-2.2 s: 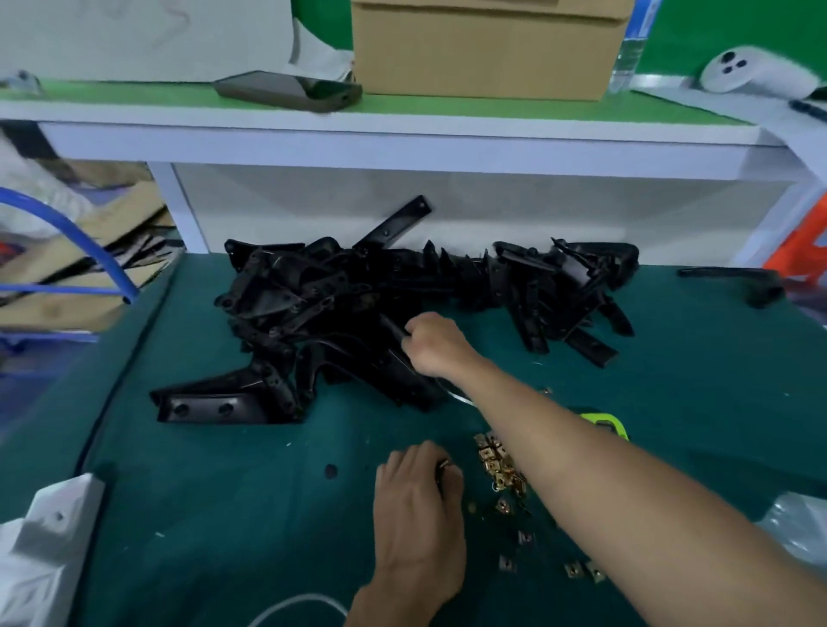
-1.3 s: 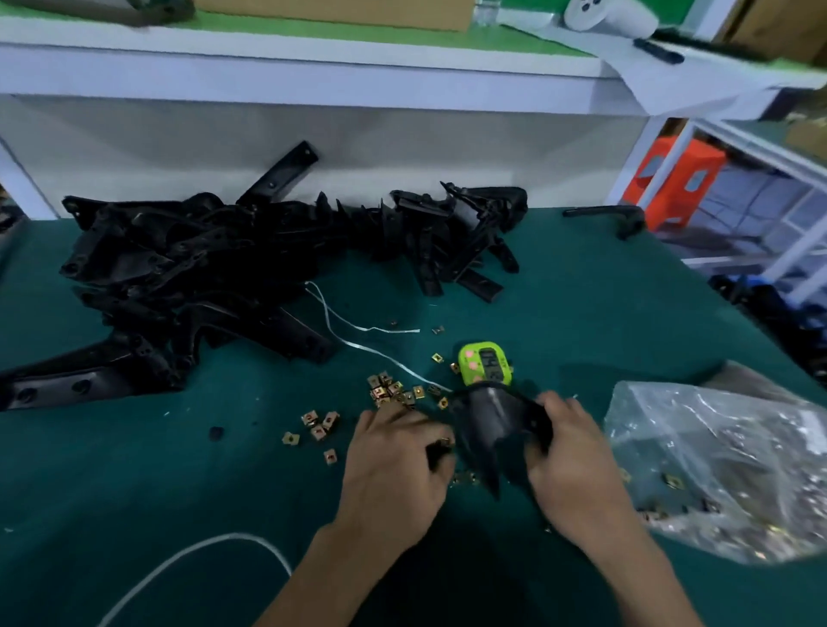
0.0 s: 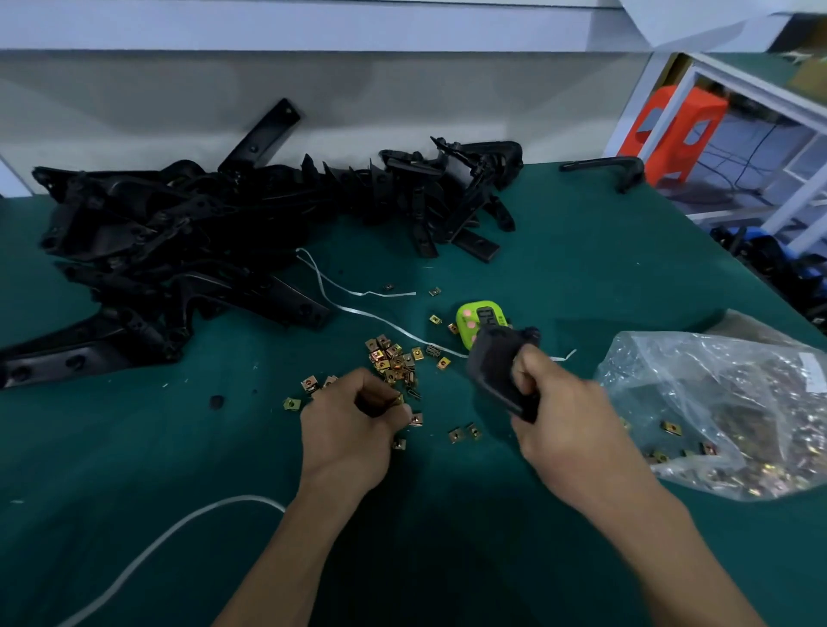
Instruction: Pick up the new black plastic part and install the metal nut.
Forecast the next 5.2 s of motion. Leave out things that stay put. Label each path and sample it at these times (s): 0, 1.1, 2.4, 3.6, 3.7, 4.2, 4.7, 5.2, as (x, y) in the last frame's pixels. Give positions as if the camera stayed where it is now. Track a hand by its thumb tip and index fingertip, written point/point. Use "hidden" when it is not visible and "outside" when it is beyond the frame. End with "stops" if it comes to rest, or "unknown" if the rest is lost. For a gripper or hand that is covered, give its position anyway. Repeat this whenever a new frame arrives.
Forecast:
black plastic bracket: (500, 368) (459, 377) (471, 406) (491, 404) (486, 410) (465, 431) (465, 440) (459, 454)
brass clip nut: hidden hidden hidden hidden hidden hidden (425, 404) (422, 428)
brass clip nut: (399, 401) (424, 419) (457, 383) hidden hidden hidden hidden hidden
left hand: (409, 407)/(400, 405) (430, 429)/(433, 408) (433, 397)/(441, 420) (406, 393)/(423, 370) (405, 375)/(422, 379) (417, 403)/(420, 389) (421, 396)/(428, 430) (422, 421)/(418, 444)
right hand: (512, 418)/(529, 393) (440, 420)/(442, 418) (430, 403)/(429, 422) (516, 423)/(483, 399) (517, 429)/(473, 404) (513, 440)/(467, 434) (512, 441)/(467, 435) (492, 441)/(481, 461)

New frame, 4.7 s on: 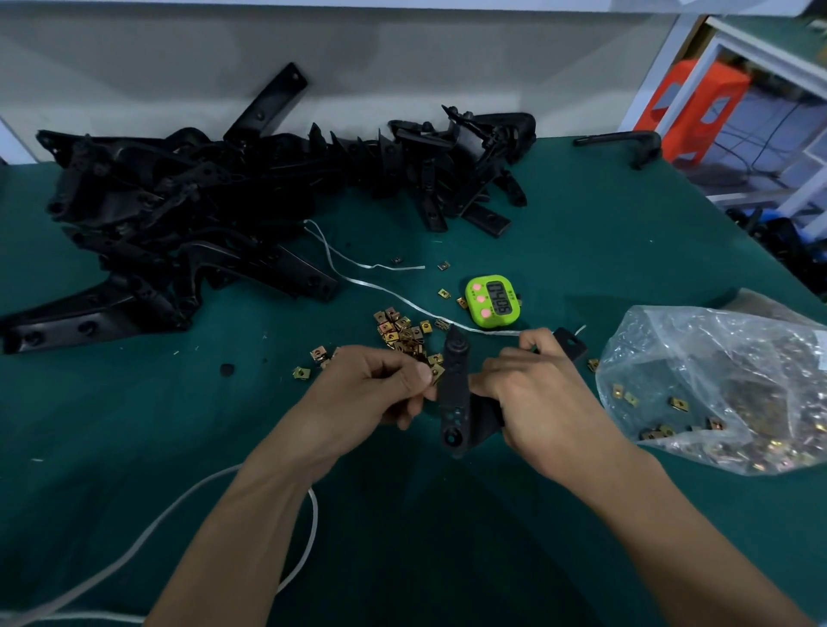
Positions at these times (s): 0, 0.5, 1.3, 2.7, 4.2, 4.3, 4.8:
black plastic bracket: (473, 411) (467, 424) (474, 421) (501, 398) (494, 403) (497, 403) (494, 417)
brass clip nut: (435, 372) (432, 395) (459, 393) (489, 357) (480, 373) (483, 370) (483, 385)
brass clip nut: hidden hidden hidden (471, 411) (464, 417) (462, 414) (480, 432)
left hand: (432, 364)/(438, 398) (433, 388)/(428, 412) (453, 375)/(449, 411) (478, 380)/(478, 424) (461, 384)/(436, 460) (456, 395)/(424, 463) (486, 424)/(450, 457)
right hand: (520, 412)/(475, 406) (500, 412)/(489, 431) (510, 419)/(499, 430) (549, 396)/(531, 401) (538, 406)/(518, 412) (539, 405)/(520, 412) (536, 415)/(520, 422)

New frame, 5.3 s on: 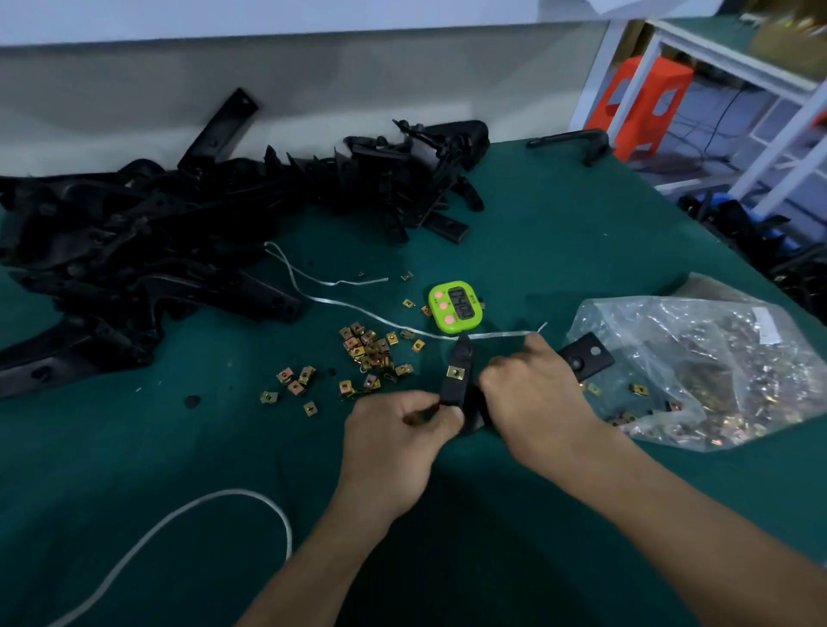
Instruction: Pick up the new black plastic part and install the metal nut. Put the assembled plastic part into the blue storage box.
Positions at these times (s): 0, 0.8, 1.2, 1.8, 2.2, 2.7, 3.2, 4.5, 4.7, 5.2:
black plastic bracket: (469, 394) (781, 373) outside hidden hidden hidden hidden hidden hidden hidden
black plastic bracket: hidden hidden hidden hidden hidden hidden hidden (434, 186) (433, 189) (431, 220)
brass clip nut: (455, 372) (736, 331) hidden hidden hidden hidden hidden hidden hidden hidden
clear plastic bag of nuts: (698, 366) (698, 366) (698, 366) (708, 363) (725, 368) (721, 371) (582, 375) stops
handful of brass clip nuts: hidden hidden hidden hidden hidden hidden (526, 417) (398, 388) stops
left hand: (463, 406)/(463, 405) (725, 374)/(717, 392) outside (596, 322)/(625, 324) (459, 354)/(486, 355) (347, 378)/(369, 368) (351, 381)/(372, 367) (345, 348)/(346, 338) (331, 349)/(336, 340) (313, 366)/(325, 332)
right hand: (504, 397)/(497, 406) (781, 401)/(758, 390) outside (685, 376)/(642, 364) (630, 390)/(623, 388) (595, 395)/(571, 369) (543, 441)/(529, 397) (426, 230)/(424, 194) (423, 234)/(419, 216) (442, 206)/(443, 229)

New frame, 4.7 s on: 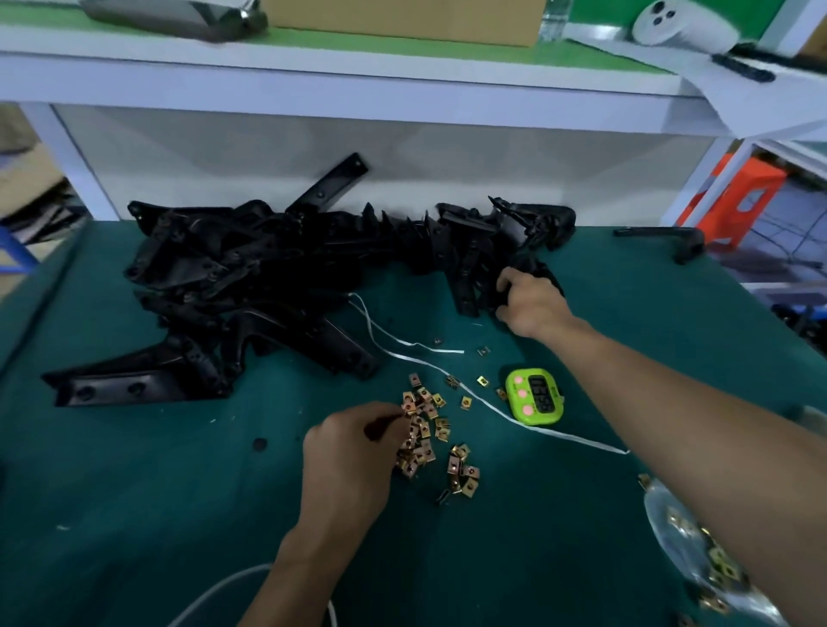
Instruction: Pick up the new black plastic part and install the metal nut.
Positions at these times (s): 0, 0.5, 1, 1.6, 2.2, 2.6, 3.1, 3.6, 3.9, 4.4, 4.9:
black plastic bracket: (519, 269) (526, 309) (459, 449) (433, 445) (480, 412) (469, 436) (465, 439) stops
left hand: (402, 421)/(409, 414) (379, 435)/(402, 405) (396, 449)/(407, 433) (382, 444)/(384, 479) (391, 444)/(397, 423) (420, 448)/(412, 422) (402, 474)/(440, 444) (441, 471)/(436, 441) (408, 454)/(420, 424) (446, 471)/(426, 444) (414, 447)/(431, 421)
right hand: (501, 310)/(500, 292) (541, 299)/(535, 319) (521, 502)/(510, 480) (431, 474)/(449, 426) (486, 438)/(510, 422) (478, 456)/(491, 434) (472, 462)/(482, 438) (476, 460)/(485, 440) (475, 459)/(485, 440) (475, 459)/(486, 439) (476, 466)/(480, 442)

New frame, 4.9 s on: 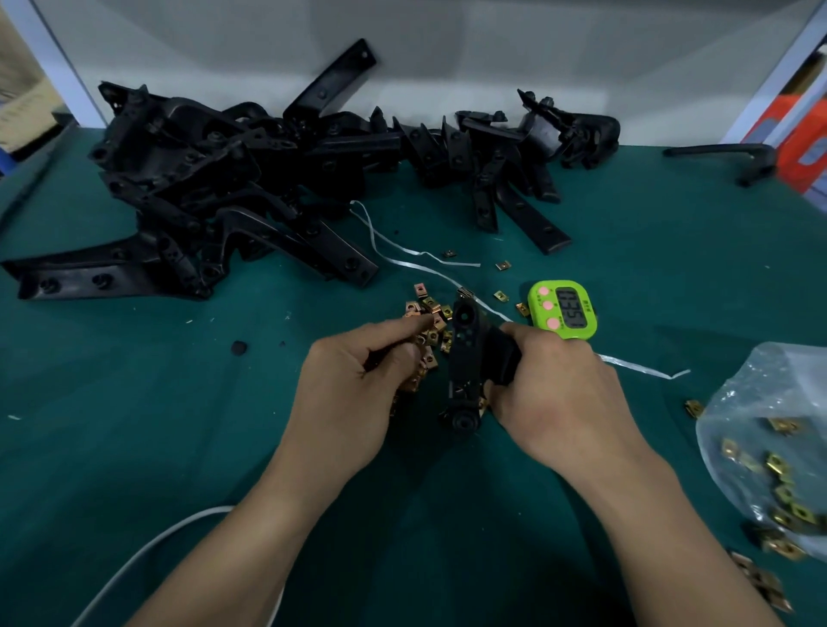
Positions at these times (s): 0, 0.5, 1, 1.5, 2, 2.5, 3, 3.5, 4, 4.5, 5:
black plastic bracket: (482, 357) (485, 368) (480, 376) (477, 369) (531, 340) (515, 349) (502, 355) (504, 356) (499, 356) (496, 371) (479, 376)
brass clip nut: hidden (446, 360) (448, 366) (449, 361) (516, 314) (497, 324) (484, 333) (486, 331) (481, 334) (476, 354) (455, 365)
left hand: (415, 350)/(436, 315) (446, 361)/(444, 352) (455, 365)/(447, 351) (476, 388)/(450, 295) (461, 415)/(459, 396) (444, 377)/(446, 361) (434, 362)/(447, 367) (442, 367)/(441, 360) (454, 363)/(470, 348) (491, 414)/(484, 358) (494, 427)/(493, 369)
right hand: (488, 383)/(494, 356) (504, 387)/(494, 358) (509, 389)/(499, 369) (508, 389)/(505, 373) (547, 367)/(560, 351) (535, 372)/(534, 351) (518, 375)/(513, 356) (517, 375)/(513, 358) (516, 377)/(512, 356) (516, 376)/(506, 355) (521, 380)/(505, 368)

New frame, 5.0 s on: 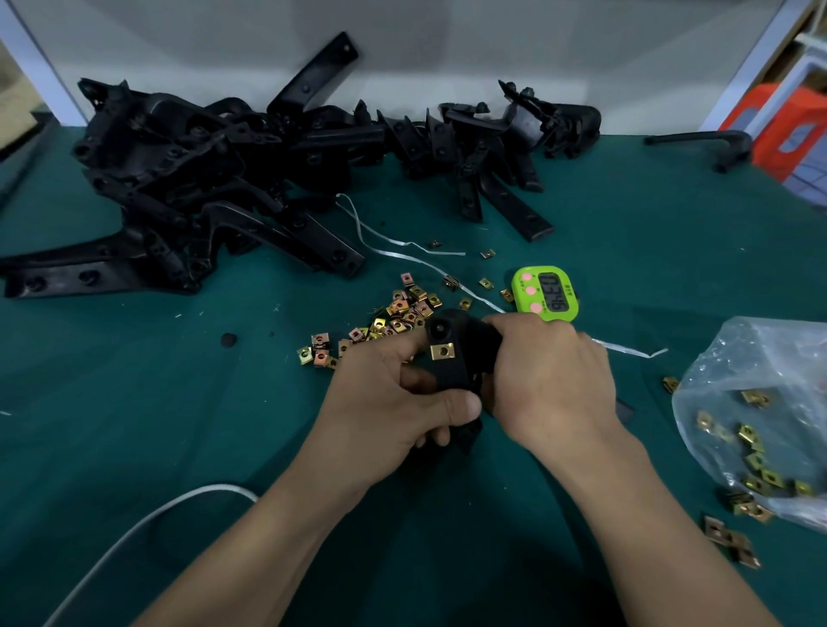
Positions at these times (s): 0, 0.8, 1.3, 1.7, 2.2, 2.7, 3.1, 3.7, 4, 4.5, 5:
black plastic bracket: (464, 358) (522, 319) (507, 329) (507, 330) (503, 333) (503, 335) (506, 330) (501, 336) (492, 336) (483, 339) (515, 296)
brass clip nut: (442, 350) (511, 294) (493, 304) (492, 306) (488, 308) (486, 311) (492, 305) (483, 314) (476, 313) (467, 322) (488, 279)
brass clip nut: hidden hidden hidden (431, 369) (451, 358) (468, 372) (457, 364) (467, 371) (462, 370) hidden hidden
left hand: (478, 405)/(476, 350) (389, 328)/(399, 321) (448, 387)/(453, 373) (421, 349)/(438, 366) (451, 360)/(463, 338) (467, 381)/(465, 366) (448, 350)/(460, 368) (456, 350)/(459, 381) (446, 341)/(452, 383) (472, 370)/(476, 379) (510, 339)/(528, 313)
right hand: (506, 363)/(490, 351) (526, 337)/(539, 332) (514, 341)/(521, 329) (516, 344)/(520, 329) (512, 343)/(519, 329) (505, 344)/(514, 337) (508, 340)/(519, 332) (507, 346)/(512, 332) (503, 357)/(508, 348) (506, 363)/(518, 357) (514, 338)/(511, 300)

